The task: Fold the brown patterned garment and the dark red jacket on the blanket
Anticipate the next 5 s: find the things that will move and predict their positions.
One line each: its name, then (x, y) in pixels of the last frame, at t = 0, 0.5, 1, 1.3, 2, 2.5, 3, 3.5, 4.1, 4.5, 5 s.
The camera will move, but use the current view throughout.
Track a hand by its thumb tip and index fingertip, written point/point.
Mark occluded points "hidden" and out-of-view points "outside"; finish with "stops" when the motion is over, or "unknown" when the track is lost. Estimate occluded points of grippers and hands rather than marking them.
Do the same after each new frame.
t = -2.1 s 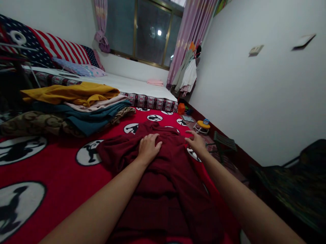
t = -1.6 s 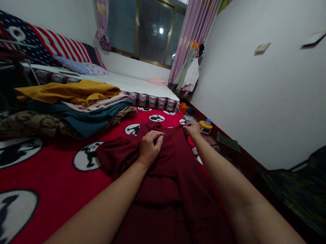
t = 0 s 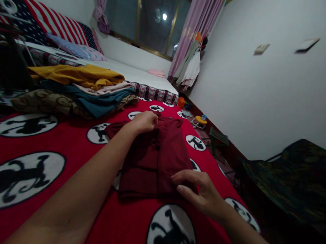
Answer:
dark red zip jacket: (155, 155) (157, 156) (152, 156) (154, 156) (159, 157) (154, 155) (155, 154) (160, 158) stops
left hand: (152, 124)/(156, 126) (164, 130)/(165, 129) (148, 123)/(148, 120) (149, 117)/(148, 118) (176, 130)/(176, 128) (136, 127)/(131, 115) unknown
right hand: (179, 186)/(175, 183) (175, 145)/(173, 140) (163, 136)/(165, 130) (167, 134)/(170, 128) (167, 136)/(166, 131) (166, 136)/(166, 133) (161, 139)/(157, 139) (191, 129)/(183, 127) (181, 129)/(182, 124) (195, 122)/(199, 116) (181, 141)/(188, 142)

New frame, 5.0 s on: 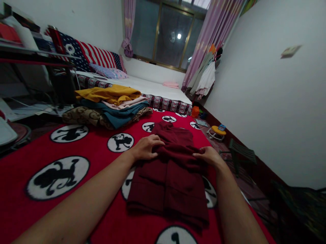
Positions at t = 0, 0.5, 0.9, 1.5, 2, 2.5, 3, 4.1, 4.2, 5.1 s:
left hand: (159, 153)/(166, 145) (161, 155)/(167, 153) (162, 157)/(168, 155) (170, 161)/(169, 157) (161, 144)/(160, 139) (157, 142)/(156, 135) (160, 152)/(163, 142) (160, 145)/(165, 142) (166, 151)/(170, 145) (153, 147)/(161, 148)
right hand: (193, 154)/(200, 156) (179, 140)/(180, 142) (165, 133)/(168, 134) (169, 128)/(172, 131) (172, 119)/(171, 123) (175, 142)/(180, 142) (182, 132)/(180, 131) (183, 141)/(184, 138) (189, 147)/(190, 144) (198, 169)/(197, 176)

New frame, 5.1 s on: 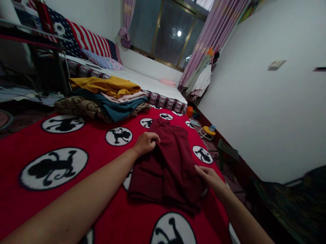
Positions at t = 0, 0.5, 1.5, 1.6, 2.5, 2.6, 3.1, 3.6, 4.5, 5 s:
dark red zip jacket: (168, 163) (167, 163) (166, 162) (167, 162) (174, 139) (172, 144) (173, 150) (170, 151) stops
left hand: (151, 142)/(160, 143) (144, 134)/(150, 136) (134, 159)/(155, 159) (130, 165)/(152, 163) (159, 122)/(153, 118) (158, 136)/(152, 129) (162, 148)/(161, 144) (174, 149)/(171, 141) (173, 149)/(171, 142) (178, 154)/(172, 142)
right hand: (194, 164)/(192, 170) (188, 165)/(198, 174) (198, 186)/(184, 175) (194, 186)/(182, 173) (200, 139)/(198, 137) (190, 147)/(194, 142) (190, 158)/(188, 151) (174, 147)/(174, 140) (175, 147)/(174, 141) (187, 149)/(187, 143)

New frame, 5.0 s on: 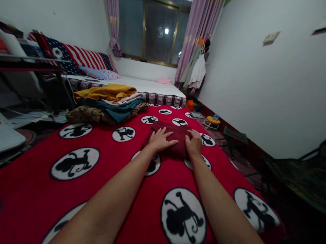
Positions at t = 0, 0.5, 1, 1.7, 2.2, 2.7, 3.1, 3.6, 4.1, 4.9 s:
dark red zip jacket: (172, 139) (173, 139) (171, 139) (176, 141) (173, 118) (172, 139) (172, 138) (176, 140) (180, 143) (171, 140)
left hand: (178, 141)/(173, 132) (175, 138)/(172, 131) (155, 132)/(148, 125) (171, 128)/(170, 130) (147, 116)/(147, 118) (145, 118)/(144, 123) (158, 131)/(158, 120) (160, 134)/(158, 127) (185, 147)/(176, 134) (158, 134)/(154, 134)
right hand: (187, 135)/(186, 131) (192, 134)/(192, 132) (188, 136)/(197, 130) (161, 123)/(166, 127) (175, 108)/(175, 108) (190, 133)/(191, 135) (189, 138)/(189, 131) (193, 141)/(193, 134) (197, 141)/(195, 138) (182, 131)/(181, 133)

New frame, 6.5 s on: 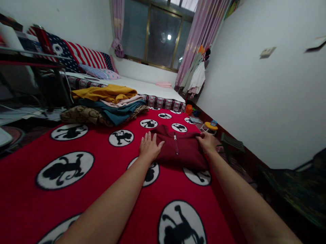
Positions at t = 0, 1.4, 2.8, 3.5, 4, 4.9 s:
dark red zip jacket: (179, 148) (182, 133) (176, 120) stops
left hand: (163, 141)/(154, 133) (164, 124)/(169, 121) (170, 151)/(166, 143) stops
right hand: (196, 137)/(198, 137) (197, 125)/(196, 121) (183, 143)/(187, 139) stops

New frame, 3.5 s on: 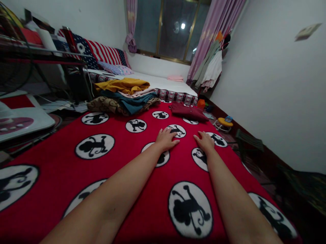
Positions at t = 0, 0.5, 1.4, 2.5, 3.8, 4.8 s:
dark red zip jacket: (187, 112) (187, 112) (187, 112) (187, 112) (183, 106) hidden
left hand: (180, 141)/(178, 134) (179, 140)/(177, 134) (180, 140)/(178, 134) (179, 141)/(178, 135) (177, 132)/(175, 126) (177, 133)/(175, 126)
right hand: (194, 135)/(198, 132) (195, 135)/(198, 132) (195, 135)/(198, 132) (195, 135)/(197, 132) (193, 119)/(191, 110) unknown

